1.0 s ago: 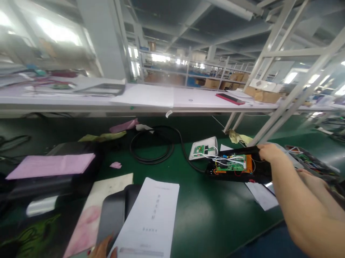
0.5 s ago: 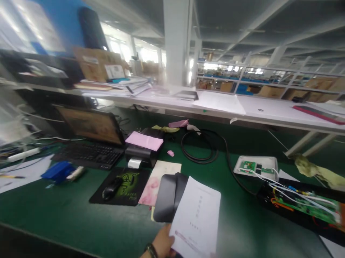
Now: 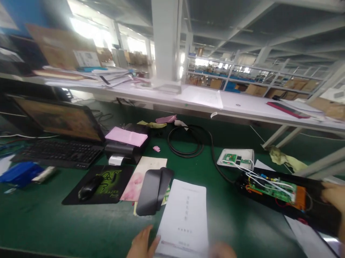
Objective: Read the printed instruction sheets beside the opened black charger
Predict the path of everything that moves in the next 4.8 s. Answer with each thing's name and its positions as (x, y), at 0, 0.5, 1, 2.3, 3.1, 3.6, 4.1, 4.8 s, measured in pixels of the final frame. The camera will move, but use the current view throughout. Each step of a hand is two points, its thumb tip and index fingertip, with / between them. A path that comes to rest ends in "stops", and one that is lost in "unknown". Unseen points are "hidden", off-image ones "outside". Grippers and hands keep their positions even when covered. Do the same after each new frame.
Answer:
white printed instruction booklet: (185, 219) (190, 223) (193, 210) (187, 221) (200, 204) (193, 217) (199, 210) (190, 216)
left hand: (156, 236)/(152, 226) (180, 178)/(179, 179) (179, 165)/(179, 159) (183, 214)/(183, 200) (183, 175)/(188, 177) (193, 197)/(190, 196) (187, 179)/(196, 179) (188, 182)/(189, 183)
right hand: (258, 211)/(253, 219) (228, 215)/(226, 207) (318, 171)/(321, 183) (206, 232)/(208, 236) (310, 144)/(306, 155) (218, 211)/(217, 206) (290, 145)/(305, 159) (205, 243)/(205, 229)

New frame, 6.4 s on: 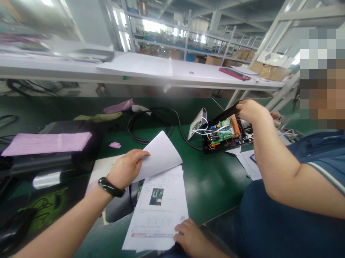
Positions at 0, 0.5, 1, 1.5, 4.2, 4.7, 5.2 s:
white printed instruction booklet: (158, 196) (159, 197) (161, 199) (169, 205) (163, 202) (163, 202) (162, 210)
left hand: (142, 160)/(149, 155) (140, 160)/(147, 158) (141, 161)/(147, 159) (158, 177)/(154, 173) (139, 165)/(148, 161) (140, 166)/(148, 162) (160, 185)/(157, 174)
right hand: (181, 239)/(182, 247) (182, 233)/(185, 243) (185, 232)/(187, 240) (192, 173)/(191, 172) unknown

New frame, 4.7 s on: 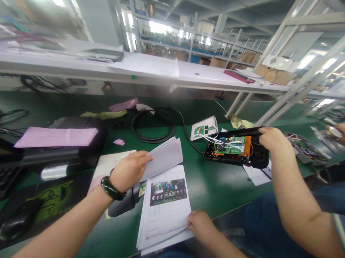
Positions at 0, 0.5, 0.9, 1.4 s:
white printed instruction booklet: (165, 199) (165, 205) (164, 201) (165, 197)
left hand: (144, 162)/(153, 159) (163, 181)/(160, 171) (151, 165)/(150, 166) (150, 163)/(148, 164)

